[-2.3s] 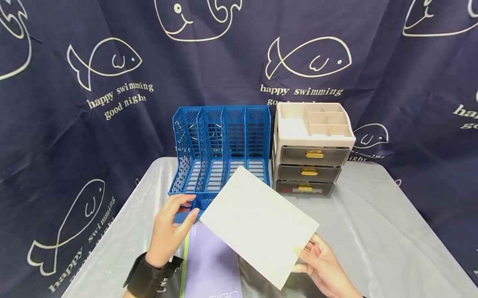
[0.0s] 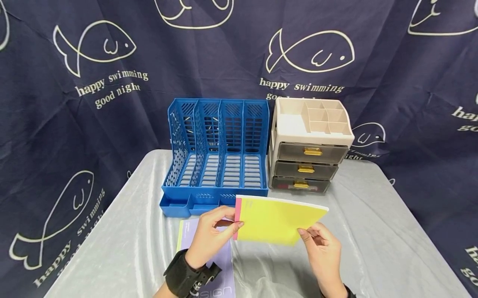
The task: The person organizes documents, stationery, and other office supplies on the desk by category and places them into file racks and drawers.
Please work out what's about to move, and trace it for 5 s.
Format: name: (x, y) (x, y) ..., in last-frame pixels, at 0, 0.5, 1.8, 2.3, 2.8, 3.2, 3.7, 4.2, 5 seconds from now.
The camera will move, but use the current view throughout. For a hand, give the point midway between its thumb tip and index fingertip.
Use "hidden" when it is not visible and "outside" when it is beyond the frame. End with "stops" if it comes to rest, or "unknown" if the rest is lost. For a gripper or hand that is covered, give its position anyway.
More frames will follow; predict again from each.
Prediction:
yellow notebook with pink spine: (277, 220) (274, 222) (224, 137) (240, 132) (245, 138) (247, 142) (249, 147) stops
left hand: (241, 222) (242, 228) (205, 160) (227, 149) (238, 150) (241, 155) (244, 159) stops
right hand: (301, 234) (299, 228) (292, 220) (295, 220) (295, 221) (293, 222) (292, 223) (291, 224) (288, 225)

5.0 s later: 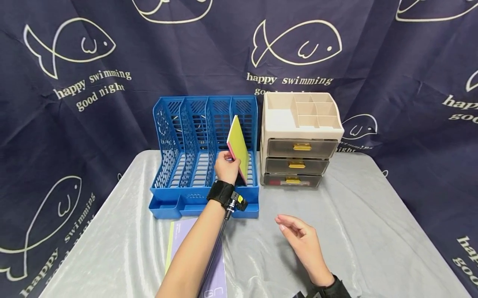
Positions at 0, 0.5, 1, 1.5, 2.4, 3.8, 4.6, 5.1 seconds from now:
purple notebook with green spine: (211, 262) (211, 262) (211, 262) (211, 262) (211, 262) (171, 268) (187, 260) (231, 239)
left hand: (232, 157) (225, 153) (204, 159) (193, 189) (162, 234) (173, 240) (188, 219) (213, 218)
right hand: (278, 224) (276, 225) (276, 224) (269, 227) (225, 240) (222, 242) (246, 231) (274, 233)

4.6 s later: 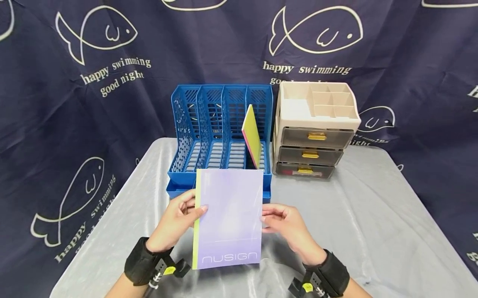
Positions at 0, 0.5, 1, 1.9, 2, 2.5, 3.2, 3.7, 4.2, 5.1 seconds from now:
purple notebook with green spine: (229, 218) (257, 207) (271, 213) (280, 223) (280, 223) (279, 221) (245, 133) (252, 123) (256, 130) (259, 137)
left hand: (205, 202) (229, 201) (235, 197) (249, 207) (249, 207) (247, 206) (214, 138) (234, 120) (243, 128) (246, 135)
right hand: (259, 216) (287, 218) (304, 225) (311, 224) (311, 223) (312, 219) (309, 214) (305, 214) stops

